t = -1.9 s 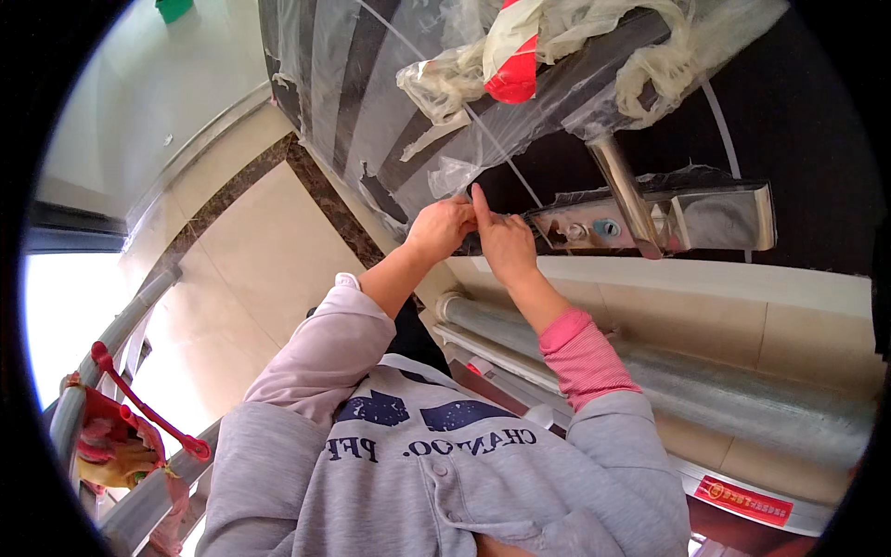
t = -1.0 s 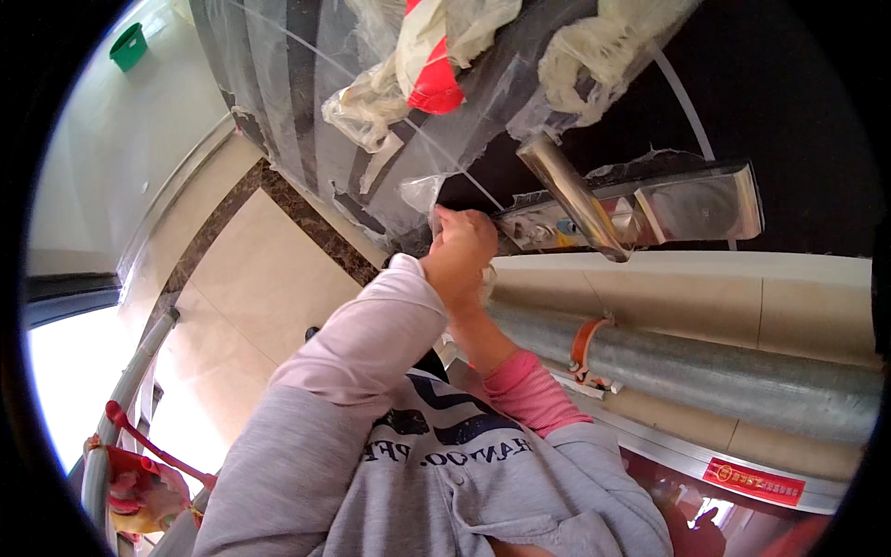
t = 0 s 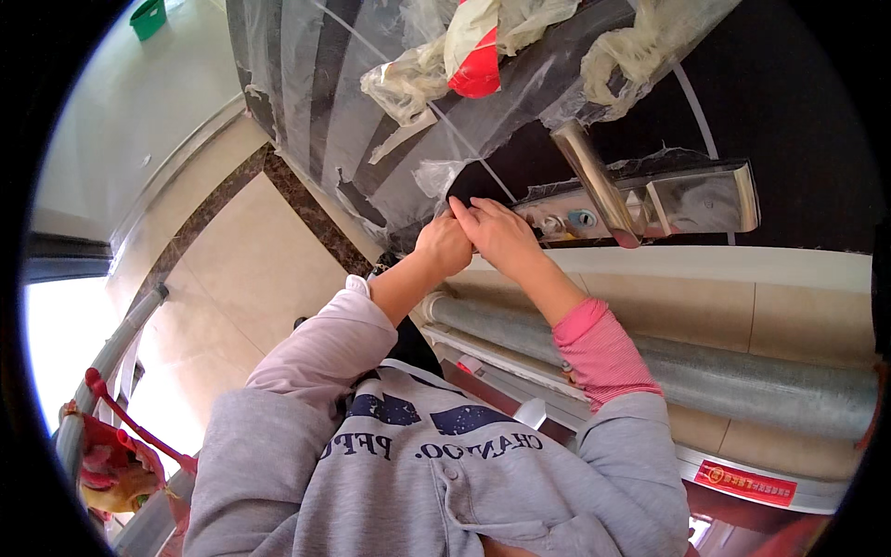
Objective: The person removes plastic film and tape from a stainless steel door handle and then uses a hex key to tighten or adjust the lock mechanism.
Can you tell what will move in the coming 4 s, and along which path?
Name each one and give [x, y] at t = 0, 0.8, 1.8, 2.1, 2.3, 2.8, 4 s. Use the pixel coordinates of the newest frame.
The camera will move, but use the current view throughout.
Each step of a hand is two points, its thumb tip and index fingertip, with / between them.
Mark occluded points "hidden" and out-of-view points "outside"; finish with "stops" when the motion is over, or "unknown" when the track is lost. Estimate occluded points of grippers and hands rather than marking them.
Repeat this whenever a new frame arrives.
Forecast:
clear plastic protective film: [439, 188] [448, 212] [435, 190] [423, 193] [426, 191] [473, 244] [467, 236]
left hand: [466, 246]/[466, 241] [453, 249]/[454, 238] [490, 228]/[483, 220] [496, 233]/[486, 233] [493, 230]/[488, 229] [486, 230]/[484, 231] [467, 223]/[470, 224]
right hand: [479, 230]/[463, 200] [478, 245]/[479, 234] [455, 244]/[462, 228] [432, 242]/[442, 227] [434, 249]/[450, 231] [490, 292]/[489, 281] [474, 240]/[461, 248]

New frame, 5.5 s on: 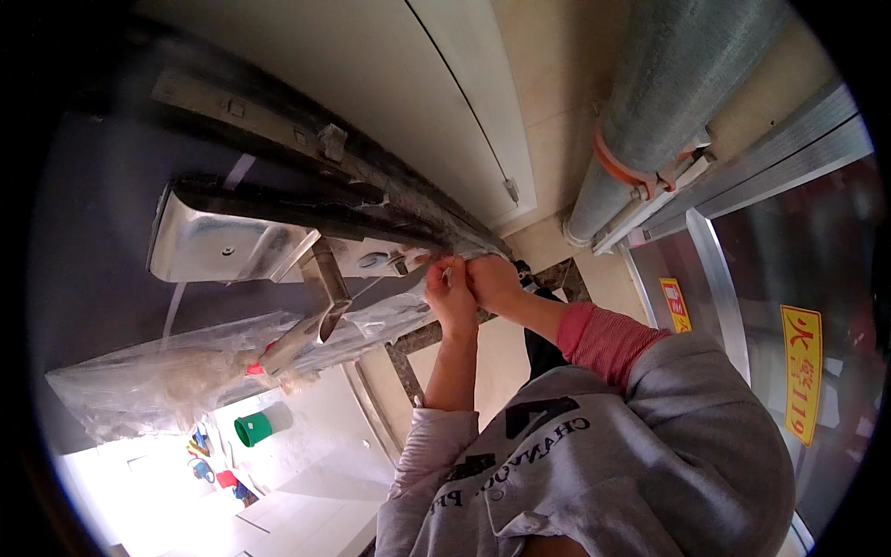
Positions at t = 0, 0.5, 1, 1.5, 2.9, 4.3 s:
clear plastic protective film: [443, 267] [470, 257] [471, 256] [463, 259] [456, 278] [481, 255]
left hand: [455, 261]/[454, 261] [457, 255]/[451, 266] [453, 258]/[453, 257] [487, 297]/[484, 284] [426, 265]/[427, 266] [417, 263]/[418, 264]
right hand: [464, 281]/[470, 283] [460, 284]/[467, 289] [464, 290]/[471, 283] [490, 264]/[489, 241] [438, 255]/[431, 272] [435, 256]/[436, 271]

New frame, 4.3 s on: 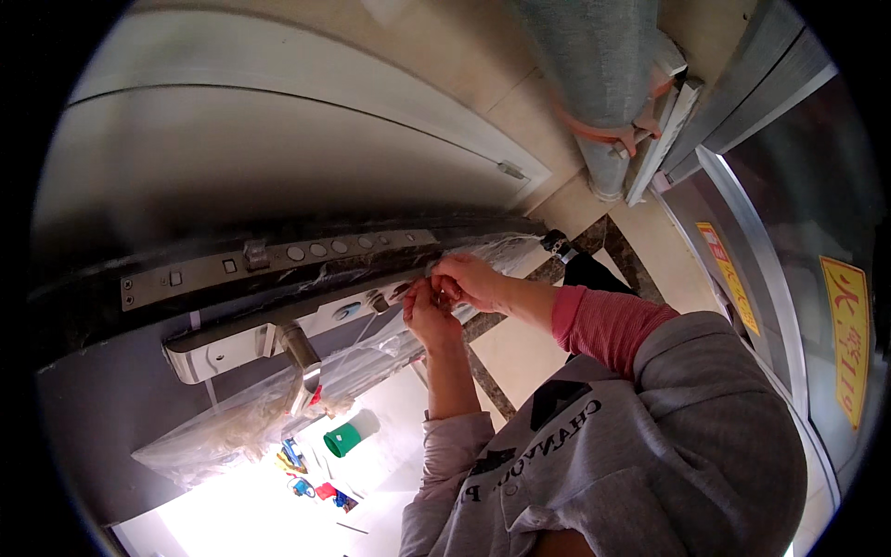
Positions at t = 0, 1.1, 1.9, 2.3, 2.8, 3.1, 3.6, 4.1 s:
clear plastic protective film: [480, 256] [458, 259] [451, 277] [444, 276] [439, 298] [434, 300] [442, 287] [439, 278]
left hand: [421, 279]/[422, 280] [442, 269]/[446, 274] [461, 285]/[456, 292] [447, 279]/[453, 283] [460, 251]/[461, 255] [460, 247]/[461, 250] [462, 238]/[463, 240] [458, 230]/[452, 236]
right hand: [434, 270]/[438, 284] [461, 275]/[465, 288] [462, 267]/[488, 256] [451, 261]/[469, 261] [515, 265]/[531, 263] [556, 275]/[571, 272] [569, 272]/[579, 269] [586, 283]/[591, 273]

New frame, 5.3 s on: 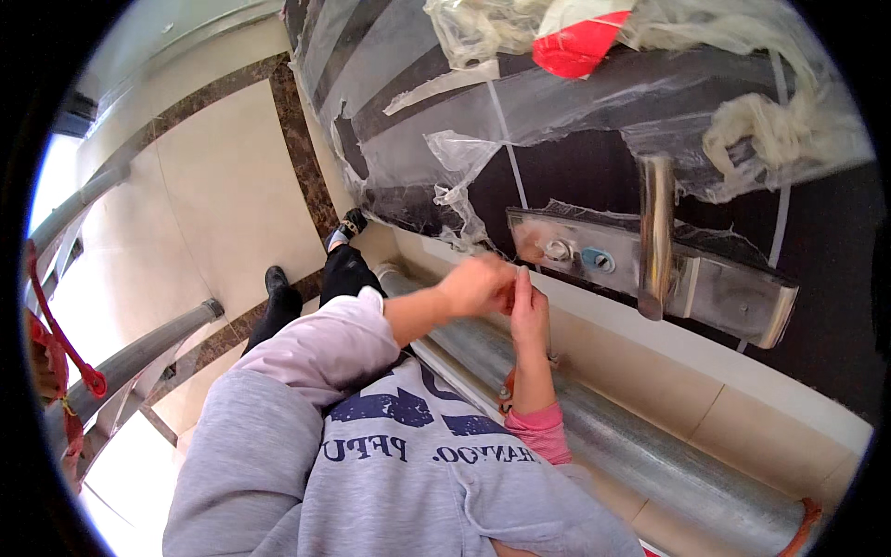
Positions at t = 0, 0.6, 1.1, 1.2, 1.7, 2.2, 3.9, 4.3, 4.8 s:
clear plastic protective film: [462, 223] [454, 193] [451, 195] [454, 196] [454, 201] [454, 198] [437, 198] [432, 198] [442, 215]
left hand: [500, 294]/[499, 284] [496, 259]/[495, 251] [487, 260]/[488, 253] [481, 262]/[481, 254] [488, 264]/[486, 260] [481, 266]/[471, 253] [449, 234]/[444, 236] [442, 240]/[435, 242] [461, 227]/[446, 216]
right hand: [518, 276]/[508, 282] [478, 301]/[475, 294] [481, 302]/[475, 296] [481, 299]/[476, 292] [463, 307]/[460, 300] [494, 296]/[489, 291] [462, 247]/[465, 217] [455, 249]/[460, 226] [454, 257]/[467, 232]

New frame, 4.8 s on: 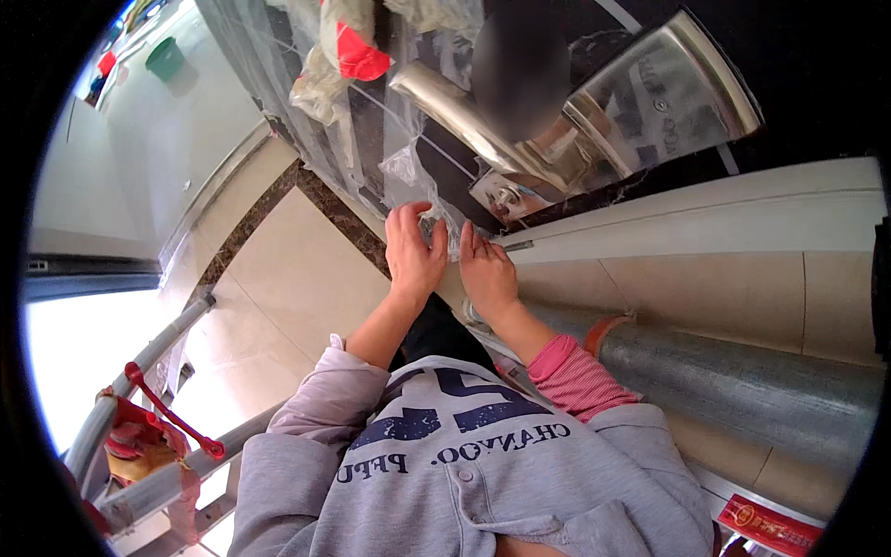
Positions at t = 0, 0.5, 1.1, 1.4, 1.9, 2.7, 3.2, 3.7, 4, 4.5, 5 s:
clear plastic protective film: [443, 223] [432, 214] [441, 212] [447, 217] [453, 213] [488, 224] [465, 220] [479, 222] [482, 230] stops
left hand: [448, 224]/[434, 221] [508, 246]/[489, 238] [490, 245]/[484, 241] [485, 251]/[484, 247] [476, 235]/[475, 232] [496, 230]/[494, 233] [463, 235]/[459, 242] [486, 232]/[479, 226] [482, 238]/[482, 231] [492, 247]/[486, 234] [491, 245]/[498, 238]
right hand: [472, 253]/[471, 226] [442, 267]/[440, 250] [451, 321]/[456, 302] [490, 232]/[501, 253] [493, 246]/[498, 264] [473, 248]/[495, 244] [480, 234]/[489, 244] [493, 241]/[498, 246] [493, 248]/[499, 257] [491, 257]/[496, 261] [488, 254]/[490, 256]

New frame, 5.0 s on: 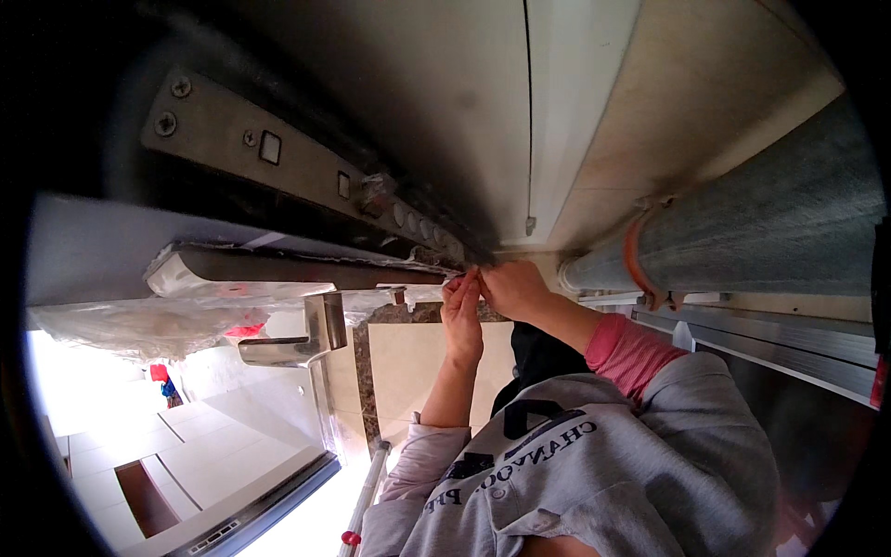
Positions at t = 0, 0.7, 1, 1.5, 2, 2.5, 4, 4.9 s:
clear plastic protective film: [457, 277] [435, 291] [453, 282] [454, 284] [451, 285] [454, 286] [456, 282] [470, 276]
left hand: [473, 285]/[476, 270] [450, 302]/[457, 297] [466, 288]/[456, 281] [483, 290]/[470, 273] [491, 291]/[471, 265] [500, 301]/[479, 269] [473, 279]/[476, 272] [463, 274]/[465, 277]
right hand: [482, 288]/[489, 285] [459, 293]/[483, 268] [470, 282]/[483, 274] [479, 277]/[490, 275] [483, 292]/[490, 290] [484, 275]/[486, 266] [464, 282]/[475, 279] [477, 284]/[485, 288]

